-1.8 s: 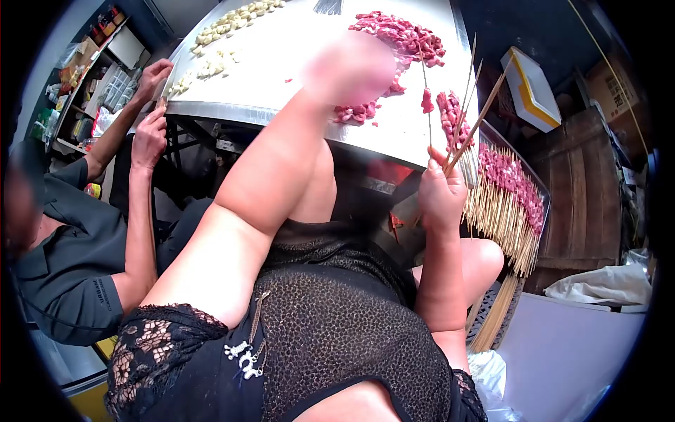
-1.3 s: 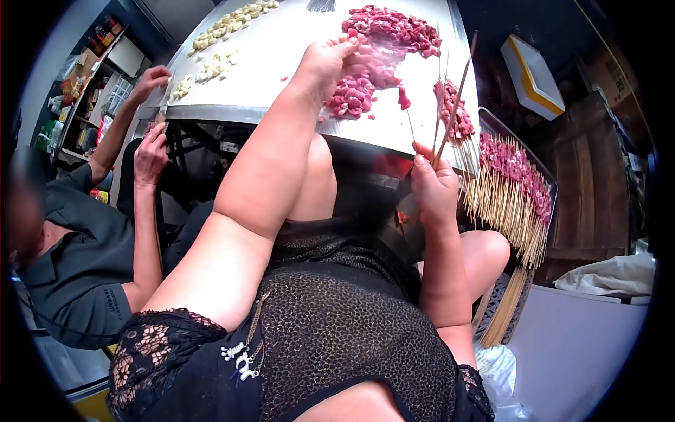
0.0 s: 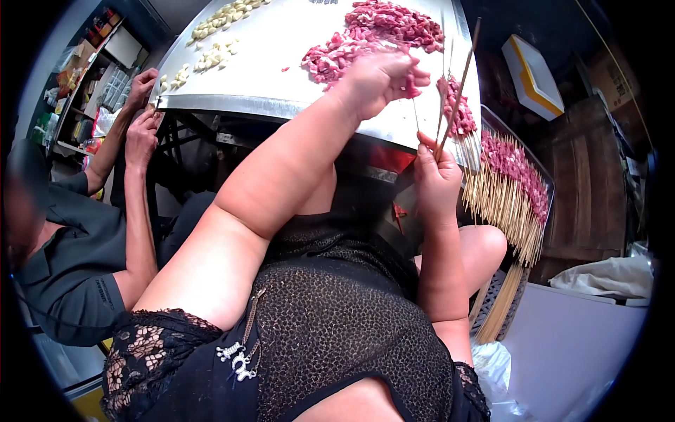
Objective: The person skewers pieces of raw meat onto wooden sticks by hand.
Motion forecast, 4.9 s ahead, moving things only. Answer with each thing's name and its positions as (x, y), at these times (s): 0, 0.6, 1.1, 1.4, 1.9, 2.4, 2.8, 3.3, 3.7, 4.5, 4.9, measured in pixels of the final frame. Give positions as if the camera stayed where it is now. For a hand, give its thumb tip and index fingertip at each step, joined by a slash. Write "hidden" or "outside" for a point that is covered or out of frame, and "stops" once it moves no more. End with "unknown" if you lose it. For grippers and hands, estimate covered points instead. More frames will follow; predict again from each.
wooden skewer with meat: (415, 108) (427, 104) (418, 106) (408, 106) (408, 106) (409, 106) (394, 108) (399, 105) (403, 98) (405, 109) (416, 120)
bunch of wooden sticks: (448, 122) (463, 126) (457, 124) (445, 124) (444, 123) (447, 122) (431, 123) (436, 122) (443, 119) (444, 122) (462, 134)
piece of red meat: (411, 91) (425, 92) (416, 95) (405, 96) (404, 95) (406, 94) (391, 99) (397, 95) (401, 86) (402, 100) (414, 112)
piece of red meat: (409, 76) (422, 73) (412, 76) (402, 80) (401, 80) (403, 79) (385, 82) (392, 79) (398, 73) (399, 85) (410, 95)
pale fatty piece of meat: hidden hidden (354, 19) (369, 23) (374, 31) (367, 28) (369, 26) (376, 27) (398, 41) (386, 39) (394, 43)
left hand: (404, 57)/(417, 63) (340, 36)/(338, 35) (359, 24)/(354, 24) (369, 25)/(374, 26) (371, 29)/(377, 31) (360, 21)/(372, 30) (368, 27)/(378, 32) (378, 30)/(383, 28) (392, 45)/(405, 36) (384, 32)/(387, 30) (383, 35)/(393, 36)
right hand: (421, 149)/(417, 137) (434, 149)/(432, 137) (429, 154)/(425, 140) (420, 153)/(416, 141) (418, 152)/(414, 140) (420, 152)/(415, 140) (409, 154)/(405, 142) (414, 152)/(409, 140) (414, 144)/(408, 132) (416, 148)/(409, 137) (426, 163)/(422, 149)

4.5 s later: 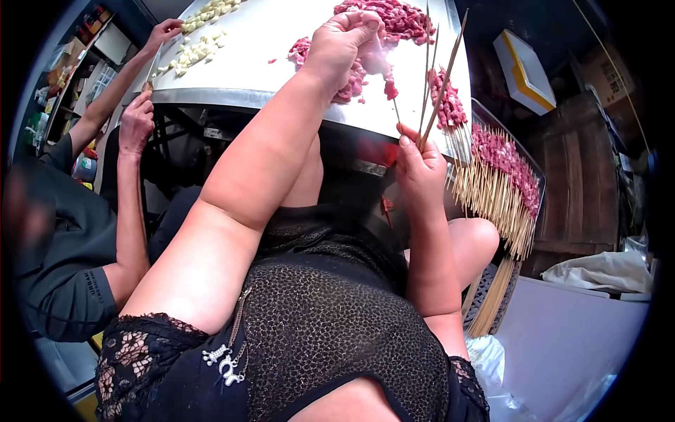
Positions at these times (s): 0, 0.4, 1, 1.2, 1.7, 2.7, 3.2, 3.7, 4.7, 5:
wooden skewer with meat: (393, 99) (405, 111) (408, 106) (408, 108) (399, 103) (419, 101) (407, 103) (413, 106) (416, 110) (419, 109)
bunch of wooden sticks: (433, 112) (452, 125) (449, 117) (448, 118) (436, 115) (457, 115) (446, 112) (449, 117) (453, 120) (454, 120)
piece of red meat: (390, 90) (403, 102) (405, 97) (405, 100) (397, 95) (420, 95) (407, 100) (413, 100) (416, 104) (418, 105)
piece of red meat: (387, 75) (398, 85) (400, 80) (402, 84) (407, 82) (420, 78) (404, 82) (410, 84) (414, 88) (415, 88)
pale fatty piece of meat: (374, 28) (382, 33) (390, 40) (392, 41) (394, 58) (419, 59) (400, 65) (408, 67) (411, 70) (413, 71)
left hand: (372, 21)/(376, 20) (371, 25)/(382, 26) (382, 41)/(390, 39) (378, 33)/(393, 38) (390, 47)/(398, 47) (351, 53)/(340, 52) (373, 17)/(383, 24) (370, 15)/(370, 19) (364, 19)/(361, 18) (380, 61)/(372, 51)
right hand: (404, 139)/(398, 128) (414, 153)/(410, 140) (420, 145)/(414, 133) (420, 145)/(415, 134) (407, 142)/(403, 129) (421, 137)/(416, 122) (415, 139)/(408, 126) (417, 141)/(413, 128) (420, 145)/(416, 132) (422, 145)/(418, 132)

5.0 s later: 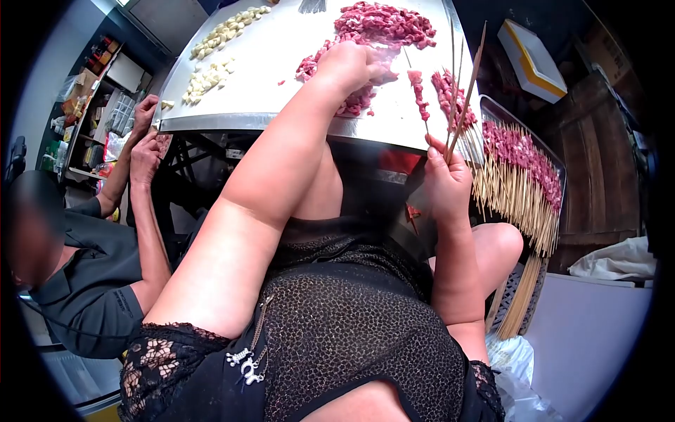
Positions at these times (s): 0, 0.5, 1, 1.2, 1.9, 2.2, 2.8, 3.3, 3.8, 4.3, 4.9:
wooden skewer with meat: (425, 116) (413, 120) (412, 122) (413, 120) (416, 121) (416, 119) (416, 114) (397, 119) (414, 115) (401, 111) (383, 119)
bunch of wooden sticks: (461, 122) (448, 127) (446, 126) (448, 124) (446, 124) (448, 124) (454, 118) (441, 123) (454, 118) (440, 119) (420, 124)
piece of red meat: (424, 112) (412, 117) (411, 117) (412, 116) (415, 118) (415, 116) (415, 110) (396, 116) (413, 109) (391, 88) (398, 98)
piece of red meat: (419, 95) (406, 101) (405, 101) (406, 101) (408, 102) (409, 100) (409, 94) (389, 97) (405, 90) hidden hidden
pale fatty piece of meat: (415, 78) (401, 83) (400, 85) (401, 84) (401, 85) (404, 82) hidden hidden hidden hidden hidden
piece of red meat: hidden (376, 41) (372, 34) (372, 38) (381, 44) (389, 46) (404, 64) hidden hidden hidden hidden
left hand: (383, 72)/(374, 62) (374, 43)/(385, 50) (379, 43)/(391, 46) (374, 40)/(385, 43) (381, 45)/(393, 48) (386, 50)/(400, 52) (388, 43)/(403, 48) (362, 34)/(375, 36) (378, 40)/(393, 41) (360, 41)/(374, 39) (377, 36)/(399, 50)
right hand: (432, 151)/(427, 139) (425, 154)/(419, 143) (423, 155)/(417, 144) (424, 155)/(418, 143) (430, 154)/(425, 143) (427, 152)/(424, 140) (426, 149)/(421, 137) (407, 160)/(403, 147) (423, 152)/(421, 138) (415, 154)/(412, 141) (391, 158)/(387, 146)

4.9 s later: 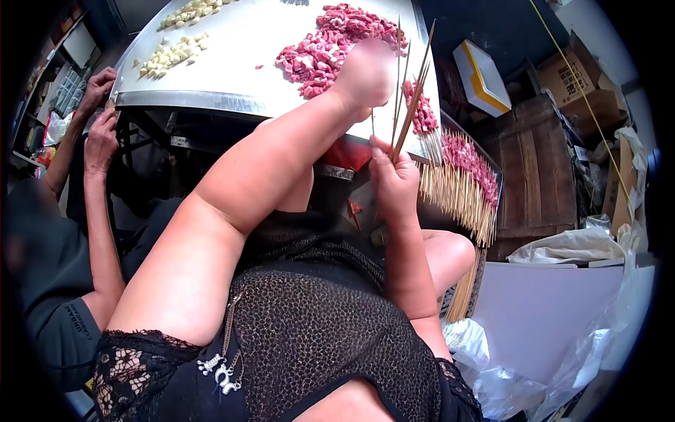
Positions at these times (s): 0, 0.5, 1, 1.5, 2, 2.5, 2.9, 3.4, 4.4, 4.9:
wooden skewer with meat: (372, 116) (393, 122) (389, 129) (393, 134) (389, 127) (395, 119) (390, 121) (403, 118) (416, 127) hidden
bunch of wooden sticks: (406, 124) (431, 138) (431, 146) (433, 150) (428, 142) (433, 134) (429, 134) (437, 127) (404, 175) (405, 113)
piece of red meat: (388, 99) (392, 107) (388, 118) (391, 125) (388, 118) (393, 100) (388, 103) (400, 105) hidden hidden
piece of red meat: hidden (391, 94) (386, 104) (389, 109) (387, 103) hidden hidden hidden hidden hidden
piece of red meat: hidden (393, 75) (390, 84) (386, 93) (384, 86) hidden hidden hidden hidden hidden
left hand: (386, 43)/(397, 58) (390, 51)/(404, 60) (381, 46)/(389, 48) (385, 46)/(394, 54) (370, 44)/(386, 48) (374, 45)/(393, 53) (386, 55)/(396, 62) (374, 31)/(402, 59) (338, 67)/(336, 62) (353, 31)/(358, 34)
right hand: (377, 151)/(372, 141) (397, 162)/(391, 150) (395, 171)/(390, 161) (399, 176)/(396, 167) (396, 169)/(392, 160) (401, 153)/(396, 145) (396, 155)/(391, 147) (406, 155)/(403, 144) (388, 206)/(376, 212) (398, 137)/(387, 146)

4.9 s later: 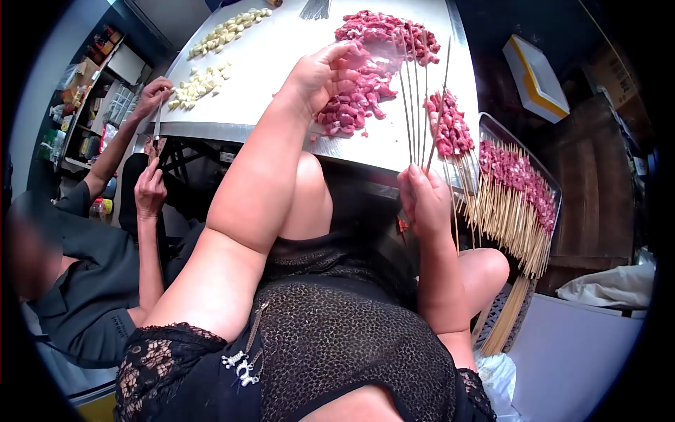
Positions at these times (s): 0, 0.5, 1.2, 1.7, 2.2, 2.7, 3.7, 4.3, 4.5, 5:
strip of red meat: (353, 51) (341, 54) (341, 51) (349, 64) (372, 65) (360, 57) (360, 64) (372, 71) (376, 76) (360, 62)
left hand: (350, 48)/(359, 50) (345, 39)/(353, 47) (353, 54)/(354, 53) (369, 70)/(371, 69) (373, 66)/(384, 71) (355, 52)/(364, 52) (357, 57)/(369, 57) (361, 63)/(377, 66) (367, 66)/(381, 71) (359, 55)/(370, 57)
right hand: (414, 167)/(403, 177) (412, 175)/(406, 163) (406, 181)/(400, 171) (415, 182)/(411, 171) (414, 174)/(411, 162) (411, 181)/(407, 170) (410, 176)/(405, 166) (413, 176)/(411, 166) (412, 176)/(409, 164) (408, 177)/(404, 166)

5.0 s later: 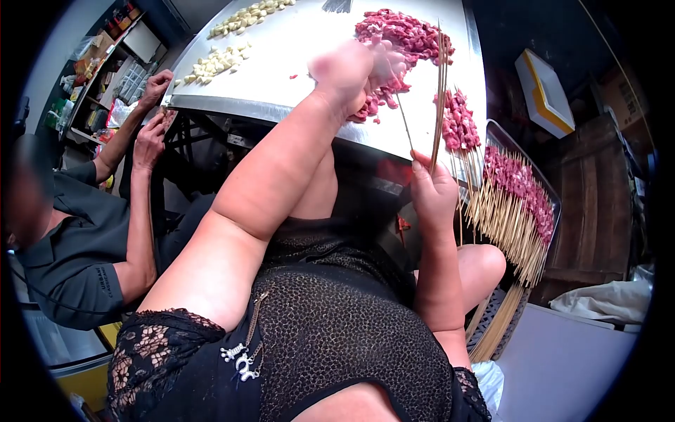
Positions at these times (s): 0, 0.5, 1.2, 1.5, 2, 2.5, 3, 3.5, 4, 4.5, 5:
bunch of wooden sticks: (438, 131) (435, 131) (431, 129) (426, 128) (439, 122) (454, 127) (444, 128) (427, 135) stops
wooden skewer with meat: (405, 122) (406, 122) (401, 121) (400, 121) (408, 112) (422, 116) (415, 117) (399, 129) (401, 129) (401, 125) (404, 124)
strip of red meat: (380, 51) (383, 54) (384, 54) (393, 67) (409, 93) (423, 98) (413, 100) (395, 114) (397, 115) (399, 111) (401, 111)
small pink piece of meat: hidden hidden hidden hidden hidden hidden (383, 33) (375, 47) (378, 54) (385, 56) (388, 59)
left hand: (380, 44)/(389, 48) (382, 46)/(394, 50) (373, 45)/(390, 48) (376, 51)/(392, 52) (412, 75)/(421, 83) (390, 45)/(390, 42) (383, 33)/(384, 34) (369, 45)/(382, 48) (372, 48)/(383, 51) (386, 57)/(395, 60) (381, 56)/(394, 65)
right hand: (416, 163)/(412, 153) (416, 162)/(414, 152) (410, 160)/(407, 150) (410, 159)/(409, 148) (410, 155)/(406, 141) (423, 157)/(420, 142) (419, 157)/(414, 144) (408, 170)/(404, 157) (411, 169)/(408, 157) (412, 164)/(409, 152) (416, 164)/(416, 150)

